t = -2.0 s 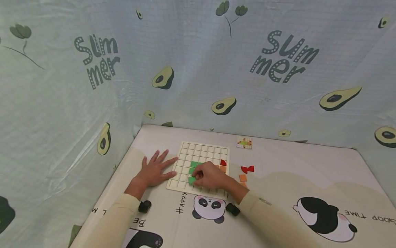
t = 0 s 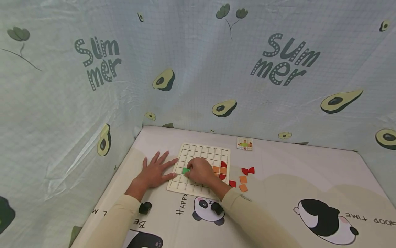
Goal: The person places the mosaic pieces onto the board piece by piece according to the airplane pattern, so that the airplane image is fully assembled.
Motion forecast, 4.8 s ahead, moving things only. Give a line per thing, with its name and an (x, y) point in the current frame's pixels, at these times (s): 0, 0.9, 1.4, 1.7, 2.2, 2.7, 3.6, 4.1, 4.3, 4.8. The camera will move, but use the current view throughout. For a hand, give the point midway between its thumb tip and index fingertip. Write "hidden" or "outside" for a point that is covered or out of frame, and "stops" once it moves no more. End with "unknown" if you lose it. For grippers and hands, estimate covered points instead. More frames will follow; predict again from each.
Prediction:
red quarter-circle tile: (251, 170) (251, 170) (252, 170) (252, 170) (252, 169) (249, 168) (231, 164) (222, 164) (218, 164) (209, 164)
right hand: (183, 172) (209, 168) (248, 169) (249, 171) (250, 171) (248, 171) (229, 166) (220, 165) (216, 165) (208, 165)

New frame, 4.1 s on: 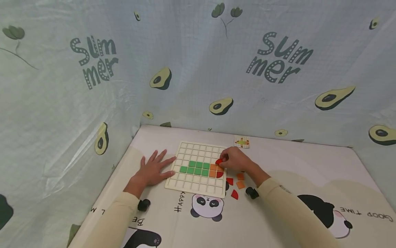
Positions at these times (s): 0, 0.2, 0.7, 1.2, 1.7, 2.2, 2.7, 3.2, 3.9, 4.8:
red quarter-circle tile: (219, 162) (215, 162) (206, 162) (197, 162) (191, 162) (186, 163) stops
right hand: (217, 163) (213, 164) (205, 163) (196, 163) (189, 164) (184, 164) (183, 163) (182, 164) (208, 164) (239, 168)

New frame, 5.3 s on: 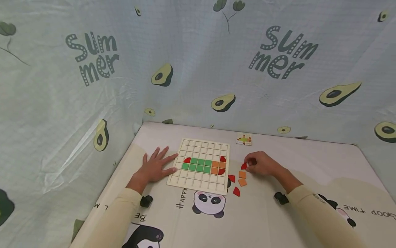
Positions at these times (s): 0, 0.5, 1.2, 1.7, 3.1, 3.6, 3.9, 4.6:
red quarter-circle tile: (244, 166) (243, 164) (232, 161) (220, 161) (196, 163) (190, 164) (187, 164) (180, 165)
right hand: (242, 167) (242, 166) (230, 164) (218, 163) (194, 165) (189, 166) (186, 165) (179, 165)

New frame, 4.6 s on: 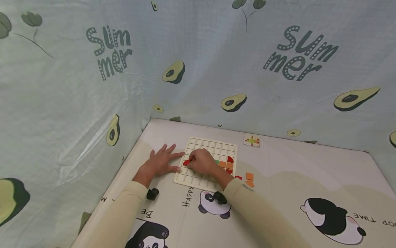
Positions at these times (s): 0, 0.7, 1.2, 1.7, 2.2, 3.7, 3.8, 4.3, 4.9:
orange square tile: (250, 183) (250, 183) (250, 183) (249, 184) (249, 185) (250, 183) (250, 183) (246, 177) (236, 170)
right hand: (186, 163) (184, 164) (187, 164) (215, 169) (243, 185) (248, 185) (248, 185) (243, 179) (233, 171)

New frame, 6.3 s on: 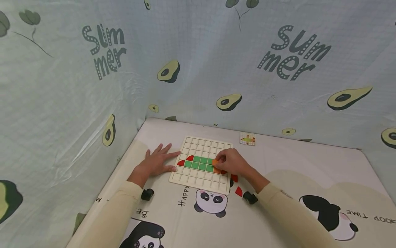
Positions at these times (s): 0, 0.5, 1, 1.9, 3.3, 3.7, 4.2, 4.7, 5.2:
orange square tile: (215, 163) (212, 160) (209, 158) (206, 154) stops
right hand: (212, 164) (209, 161) (207, 159) (203, 155) (212, 157) (230, 175) (234, 192) (234, 190) (237, 191)

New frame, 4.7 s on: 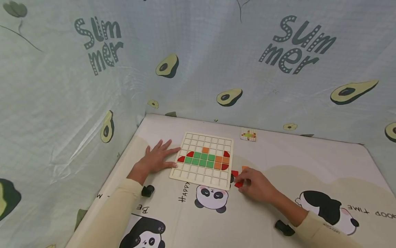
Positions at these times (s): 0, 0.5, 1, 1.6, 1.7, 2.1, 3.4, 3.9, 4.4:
red quarter-circle tile: (239, 185) (239, 184) (239, 185) (237, 184) (237, 184) (235, 182) (229, 173) (225, 167) (222, 163)
right hand: (234, 186) (237, 187) (238, 187) (237, 186) (236, 186) (234, 185) (227, 175) (224, 170) (221, 164)

